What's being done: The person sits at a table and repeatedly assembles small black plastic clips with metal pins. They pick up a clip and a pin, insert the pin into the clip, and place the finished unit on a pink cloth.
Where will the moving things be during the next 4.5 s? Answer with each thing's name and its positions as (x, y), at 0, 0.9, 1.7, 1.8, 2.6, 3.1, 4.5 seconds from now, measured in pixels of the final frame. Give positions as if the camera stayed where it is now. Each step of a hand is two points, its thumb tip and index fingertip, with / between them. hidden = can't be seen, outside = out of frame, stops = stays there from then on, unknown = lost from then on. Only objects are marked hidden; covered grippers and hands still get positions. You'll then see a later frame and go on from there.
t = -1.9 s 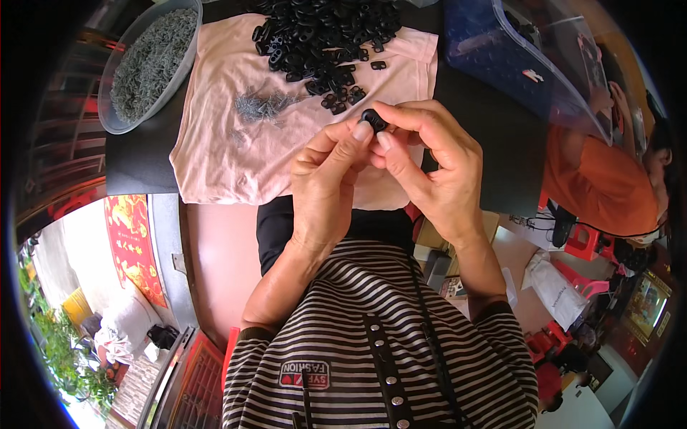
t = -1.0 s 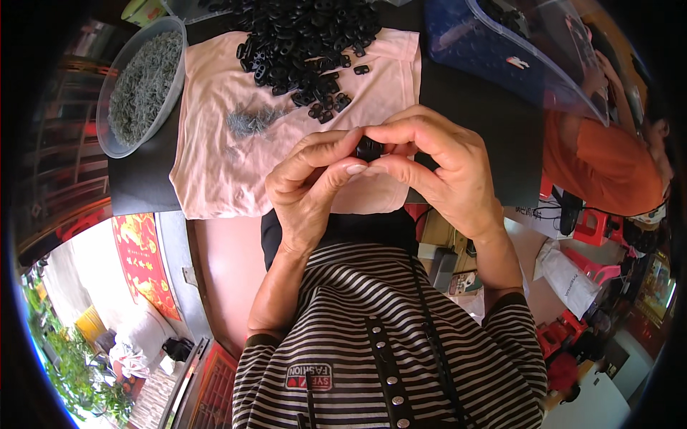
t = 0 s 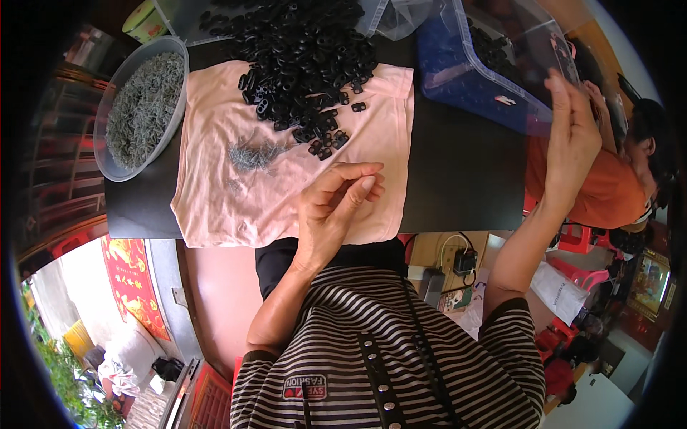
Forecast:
small black plastic clip insert: (359, 106) (362, 112) (304, 252) (303, 247) (307, 184) (329, 184) (336, 176)
left hand: (369, 183)/(376, 168) (369, 172)/(375, 158) (306, 255)/(305, 243) (306, 254)/(306, 241) (298, 190)/(312, 177) (317, 187)/(331, 177) (329, 180)/(339, 169)
right hand: (562, 88)/(566, 74) (378, 114)/(374, 106) (317, 160)/(319, 153) (315, 157)/(318, 150) (340, 171)/(334, 160) (350, 177)/(337, 170) (356, 176)/(345, 166)

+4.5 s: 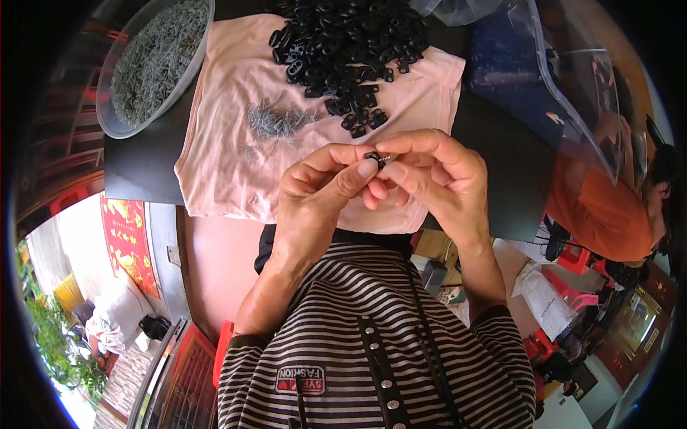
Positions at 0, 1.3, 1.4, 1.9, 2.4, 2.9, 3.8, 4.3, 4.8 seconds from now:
small black plastic clip insert: (374, 161) (384, 174) (382, 178) (382, 175) (387, 171) (388, 158) (392, 149) (389, 149) (392, 155)
small metal spring pin: (385, 159) (394, 179) (394, 182) (393, 175) (397, 168) (400, 156) (403, 146) hidden hidden
black oval plastic clip housing: hidden (393, 19) (395, 36) (416, 130) (422, 134) (413, 134) (412, 138) (404, 143) (401, 147)
left hand: (365, 164)/(376, 153) (381, 177)/(385, 170) (380, 178)/(384, 171) (379, 176)/(384, 171) (382, 173)/(389, 166) (388, 165)/(391, 150) (387, 156)/(393, 142) (383, 160)/(387, 143) (385, 163)/(392, 148)
right hand: (396, 165)/(386, 152) (389, 27)/(394, 16) (398, 46)/(402, 31) (430, 140)/(425, 120) (431, 142)/(424, 118) (424, 148)/(423, 125) (427, 149)/(421, 125) (418, 155)/(417, 130) (417, 162)/(415, 140)

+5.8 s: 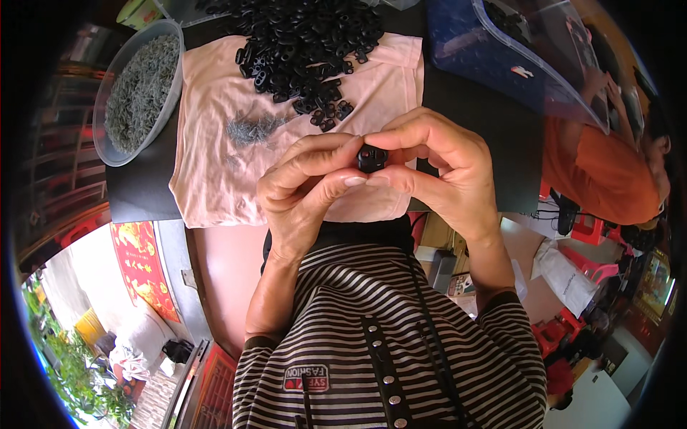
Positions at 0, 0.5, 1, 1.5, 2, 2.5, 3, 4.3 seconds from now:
small black plastic clip insert: hidden hidden (360, 55) (356, 57) (350, 74) (353, 86) (325, 156) (293, 167)
left hand: (356, 177)/(353, 147) (360, 180)/(357, 160) (376, 165)/(381, 152) (376, 163)/(379, 153) (375, 163)/(379, 152) (350, 162)/(361, 156) (324, 165)/(341, 162) (294, 172)/(296, 159)
right hand: (379, 175)/(376, 142) (384, 179)/(380, 148) (573, 53)/(577, 42) (366, 66)/(367, 58) (360, 81)/(362, 69) (364, 92)/(362, 79) (356, 162)/(345, 152) (320, 170)/(317, 149)

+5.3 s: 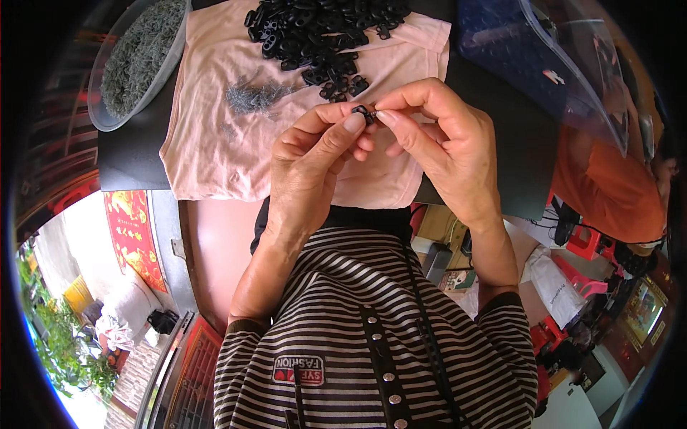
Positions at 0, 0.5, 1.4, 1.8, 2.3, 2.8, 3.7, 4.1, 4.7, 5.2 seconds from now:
small black plastic clip insert: (363, 115) (367, 118) (373, 120) (375, 120) (380, 128) (381, 128) (378, 123) (377, 132) (370, 120) (357, 114)
small metal spring pin: (375, 113) (379, 117) (385, 120) (385, 120) (392, 130) (392, 130) (390, 124) (392, 130) (383, 119) (367, 111)
black oval plastic clip housing: hidden hidden hidden hidden hidden (371, 25) (397, 76) (401, 93) (404, 102) (377, 105)
left hand: (348, 120)/(362, 109) (357, 123)/(366, 112) (365, 124)/(375, 117) (370, 123)/(378, 119) (375, 132)/(380, 123) (375, 132)/(381, 124) (371, 124)/(377, 121) (376, 141)/(377, 125) (365, 125)/(372, 118) (354, 117)/(359, 111)
right hand: (388, 117)/(391, 105) (391, 121)/(396, 112) (400, 122)/(398, 111) (404, 121)/(398, 111) (376, 34)/(386, 19) (362, 34)/(380, 22) (406, 87)/(405, 71) (410, 107)/(413, 90) (420, 105)/(408, 85) (397, 108)/(387, 88)

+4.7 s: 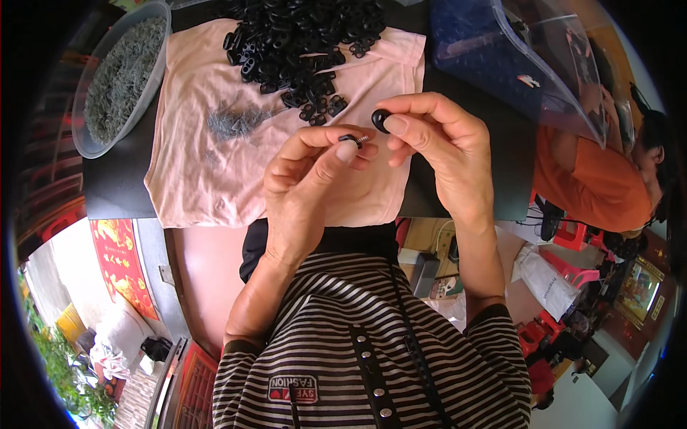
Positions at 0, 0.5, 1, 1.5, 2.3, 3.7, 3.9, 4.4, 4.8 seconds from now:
small black plastic clip insert: (350, 140) (337, 135) (333, 135) (336, 136) hidden hidden hidden hidden hidden
small metal spring pin: (363, 138) (346, 132) (343, 131) hidden hidden hidden hidden hidden hidden
black oval plastic clip housing: (382, 120) (356, 126) (353, 123) (346, 129) (368, 132) hidden hidden hidden hidden
small black plastic clip insert: hidden hidden hidden hidden hidden hidden hidden (339, 53) (333, 116)
left hand: (346, 146)/(352, 138) (334, 138)/(338, 132) (327, 140)/(333, 134) (329, 144)/(338, 136) (341, 138)/(357, 127) (369, 157)/(379, 140) (368, 157)/(379, 141) (372, 154)/(382, 141) (327, 131)/(348, 126)
right hand: (398, 122)/(385, 103) (376, 127)/(365, 107) (370, 128)/(362, 107) (368, 139)/(357, 119) (369, 155)/(378, 118) (577, 64)/(583, 50) (518, 55)/(522, 38) (345, 63)/(349, 51) (354, 117)/(350, 103)

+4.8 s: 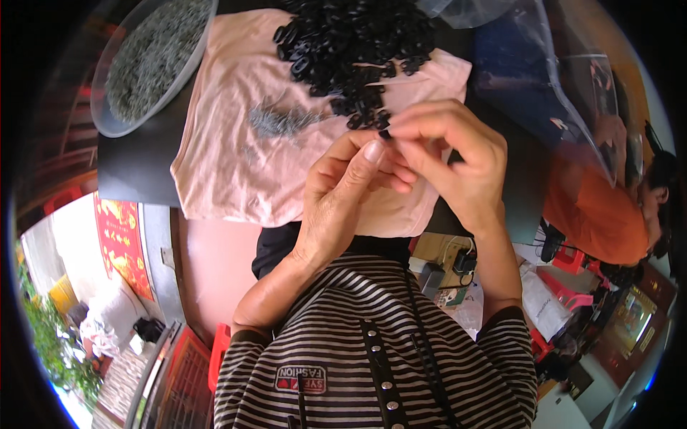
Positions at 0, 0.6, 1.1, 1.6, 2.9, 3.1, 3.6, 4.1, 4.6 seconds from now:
small black plastic clip insert: (385, 133) (344, 188) (329, 177) (364, 151) (396, 143) (394, 147) (391, 140) (410, 157) (410, 160)
small metal spring pin: hidden hidden (334, 121) (380, 150) (409, 145) (406, 147) (401, 143) (421, 159) (421, 163)
black oval plastic clip housing: hidden hidden hidden hidden hidden hidden hidden (398, 43) (413, 53)
left hand: (379, 148)/(396, 143) (344, 196)/(351, 181) (328, 182)/(334, 170) (357, 157)/(369, 144) (387, 150)/(399, 139) (384, 150)/(398, 140) (382, 143)/(397, 137) (404, 161)/(413, 153) (403, 161)/(414, 156)
right hand: (405, 137)/(405, 125) (350, 121)/(347, 115) (353, 120)/(355, 116) (397, 151)/(399, 127) (426, 150)/(423, 133) (419, 151)/(417, 141) (422, 142)/(417, 132) (397, 55)/(408, 39) (424, 60)/(419, 55)

